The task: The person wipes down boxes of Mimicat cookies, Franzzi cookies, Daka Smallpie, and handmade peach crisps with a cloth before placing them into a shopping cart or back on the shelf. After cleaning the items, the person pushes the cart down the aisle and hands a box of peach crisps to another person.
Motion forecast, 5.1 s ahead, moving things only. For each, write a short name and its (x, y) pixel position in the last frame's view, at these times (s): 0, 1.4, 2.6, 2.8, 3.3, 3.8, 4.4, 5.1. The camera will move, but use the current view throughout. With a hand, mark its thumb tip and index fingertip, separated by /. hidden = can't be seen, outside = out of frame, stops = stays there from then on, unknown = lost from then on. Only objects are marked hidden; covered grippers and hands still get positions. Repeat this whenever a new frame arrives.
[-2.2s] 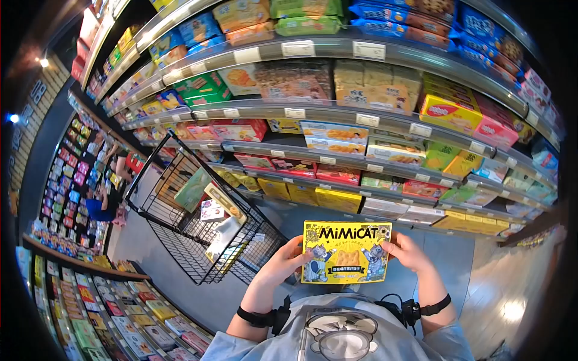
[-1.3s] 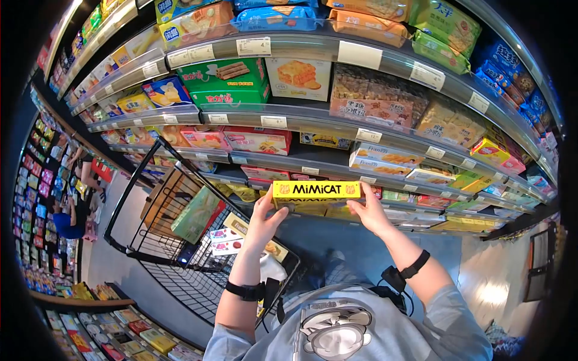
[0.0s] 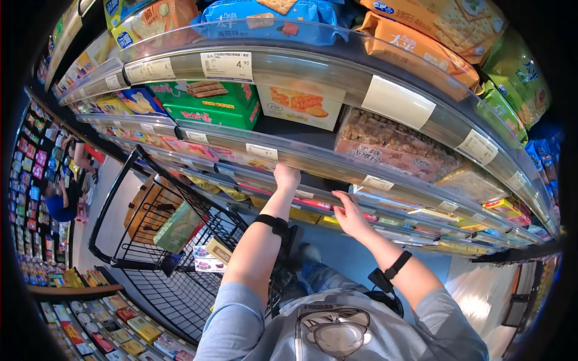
yellow Mimicat cookie box: hidden (231, 310) (209, 324) (226, 318) (234, 279) (250, 323) (255, 322) (225, 336)
white cloth: hidden (237, 303) (215, 311) (245, 300) (249, 355) (309, 284) (281, 295) (227, 357)
left hand: (296, 158)/(290, 161) (222, 312)/(206, 316) (216, 341)/(195, 333) (225, 338)/(204, 325) (199, 322)/(209, 305) (209, 341)/(208, 320) (262, 352)/(208, 323) outside/(234, 314)
right hand: (337, 208)/(336, 191) (245, 301)/(235, 284) (237, 316)/(210, 305) (256, 305)/(238, 291) (269, 351)/outside (311, 288)/(293, 262) (274, 315)/(267, 278) outside/(223, 350)

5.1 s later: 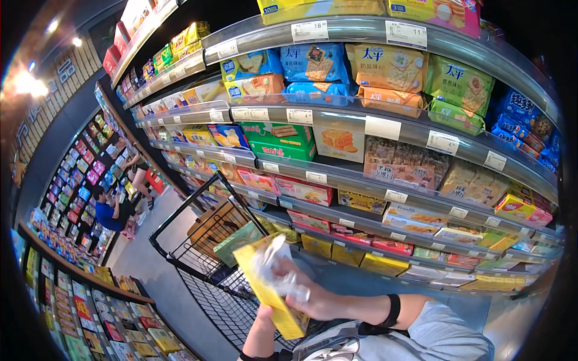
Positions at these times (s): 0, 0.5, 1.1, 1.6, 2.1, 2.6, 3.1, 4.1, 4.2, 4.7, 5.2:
yellow Mimicat cookie box: (271, 287) (277, 294) (259, 293) (227, 320) (222, 316) (228, 284) (235, 269) (261, 285) (264, 282) (307, 273) (351, 210)
white cloth: (276, 269) (277, 268) (271, 314) (299, 297) (293, 305) (288, 312) (282, 318) stops
left hand: (271, 309)/(282, 277) (236, 295)/(262, 270) (221, 301)/(247, 282) (191, 326)/(208, 308) (186, 318)/(204, 302) (181, 299)/(213, 284) (218, 303)/(215, 275) (218, 297)/(230, 279) (223, 296)/(233, 278) (278, 294)/(277, 269) (333, 231)/(324, 208)
right hand: (288, 298)/(272, 275) (293, 292)/(268, 275) (283, 323)/(256, 317) (278, 294)/(279, 293) (262, 277)/(261, 277) (251, 287)/(249, 272) (256, 309)/(261, 281) (293, 300)/(280, 299) (301, 294)/(286, 289) (324, 278)/(315, 257) (362, 217)/(359, 203)

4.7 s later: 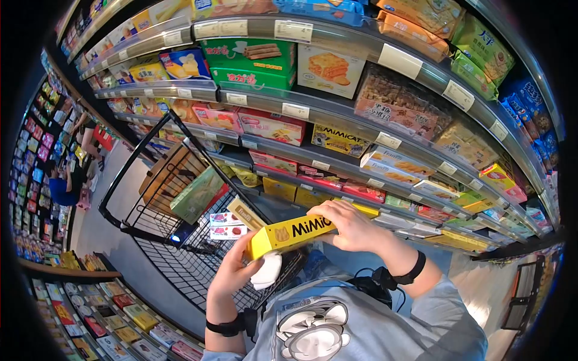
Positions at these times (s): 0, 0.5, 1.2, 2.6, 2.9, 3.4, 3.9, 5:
yellow Mimicat cookie box: (296, 232) (334, 152) (330, 146) (337, 147) stops
white cloth: (266, 271) (266, 271) (266, 271) (266, 271) (266, 271) (272, 265) (251, 275) (180, 281)
white and gold Franzzi cookie box: (247, 215) (247, 215) (247, 215) (214, 279) (197, 307) (196, 330) (193, 325) (207, 273)
left hand: (264, 262)/(259, 230) (317, 176)/(304, 148) (310, 176)/(302, 159) (218, 307)/(194, 289) (194, 324)/(186, 316) (186, 346)/(186, 342) (183, 343)/(182, 337) (200, 294)/(195, 280)
right hand: (322, 238)/(311, 212) (348, 160)/(346, 145) (348, 148)/(347, 144) (196, 286)/(175, 272) (211, 267)/(209, 256) (274, 261)/(274, 246) (256, 269)/(253, 265) (188, 290)/(176, 261)

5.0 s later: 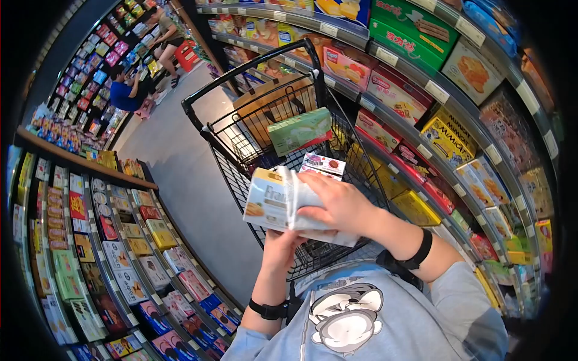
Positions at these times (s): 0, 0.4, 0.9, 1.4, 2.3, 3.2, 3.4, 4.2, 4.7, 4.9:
white cloth: (303, 199) (328, 192) (357, 189) (359, 185) (340, 222) stops
white and gold Franzzi cookie box: (298, 208) (297, 194) (295, 187) (308, 183) (266, 196) (457, 225) (492, 242) (516, 228) stops
left hand: (300, 225)/(293, 209) (290, 206)/(286, 197) (280, 201)/(282, 191) (305, 214)/(300, 182) (264, 217)/(269, 190) (426, 220)/(429, 196) (470, 240)/(473, 220) (506, 232)/(508, 211) (505, 231)/(508, 209) (504, 230)/(506, 206)
right hand: (304, 213)/(304, 175) (333, 212)/(329, 179) (354, 190)/(349, 173) (358, 187)/(353, 174) (344, 225)/(343, 203) (472, 252)/(482, 236) (496, 265)/(508, 254) (518, 246)/(525, 243) (518, 245)/(524, 242) (516, 247)/(521, 243)

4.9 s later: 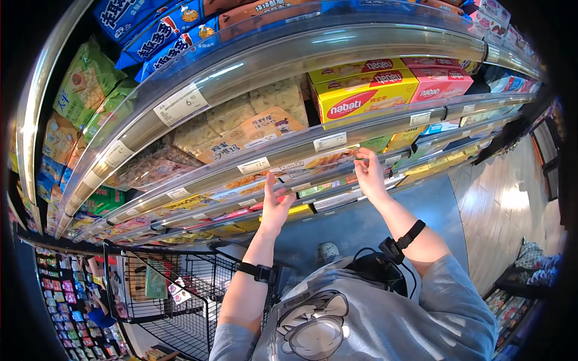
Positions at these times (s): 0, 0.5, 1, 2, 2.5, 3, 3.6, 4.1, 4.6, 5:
white cloth: (211, 309) (211, 309) (211, 309) (211, 309) (213, 312) (191, 316) (196, 294) (143, 328) (134, 312) (145, 328)
white and pink Daka Smallpie box: (182, 295) (182, 295) (182, 295) (182, 295) (182, 295) (182, 295) (188, 296) (148, 310) (140, 331) (147, 315)
left hand: (293, 196)/(271, 173) (296, 195)/(274, 172) (297, 194)/(274, 171) (194, 346)/(191, 338) outside/(181, 358) (166, 321)/(165, 317) (185, 300)/(181, 302) (153, 327)/(147, 320) (149, 340)/(134, 337) (143, 333)/(145, 324)
right hand: (357, 163)/(362, 148) (357, 162)/(356, 147) (355, 162)/(354, 148) (182, 313)/(179, 308) (207, 314)/(200, 312) (187, 318)/(183, 313) (187, 296)/(190, 287) (149, 333)/(136, 329) (145, 330)/(127, 320) (154, 337)/(139, 336)

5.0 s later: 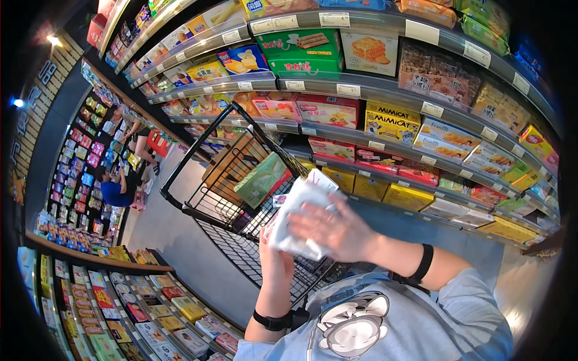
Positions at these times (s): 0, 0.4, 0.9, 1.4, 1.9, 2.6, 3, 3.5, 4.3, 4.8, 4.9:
white cloth: (300, 219) (308, 225) (342, 192) (300, 221) (296, 243) (330, 181) (339, 203) (303, 219) (316, 243) hidden hidden
white and pink Daka Smallpie box: (305, 203) (308, 204) (300, 222) (303, 194) (293, 206) (301, 234) (295, 245) (298, 228) (258, 230) (298, 215) (336, 207)
left hand: (273, 228)/(280, 217) (276, 228)/(278, 217) (262, 236)/(283, 221) (278, 223)/(302, 216) (268, 223)/(297, 212) (288, 250)/(300, 223) (282, 262)/(295, 221) (278, 228)/(298, 222) (264, 240)/(252, 227) (310, 233)/(302, 219) (330, 224)/(327, 209)
right hand: (318, 239)/(293, 227) (318, 258)/(293, 239) (345, 202)/(331, 191) (315, 250)/(287, 231) (312, 267)/(286, 253) (332, 201)/(327, 175) (344, 216)/(330, 199) (308, 253)/(290, 222) (320, 252)/(310, 242) (318, 262)/(311, 231) (349, 245)/(355, 212)

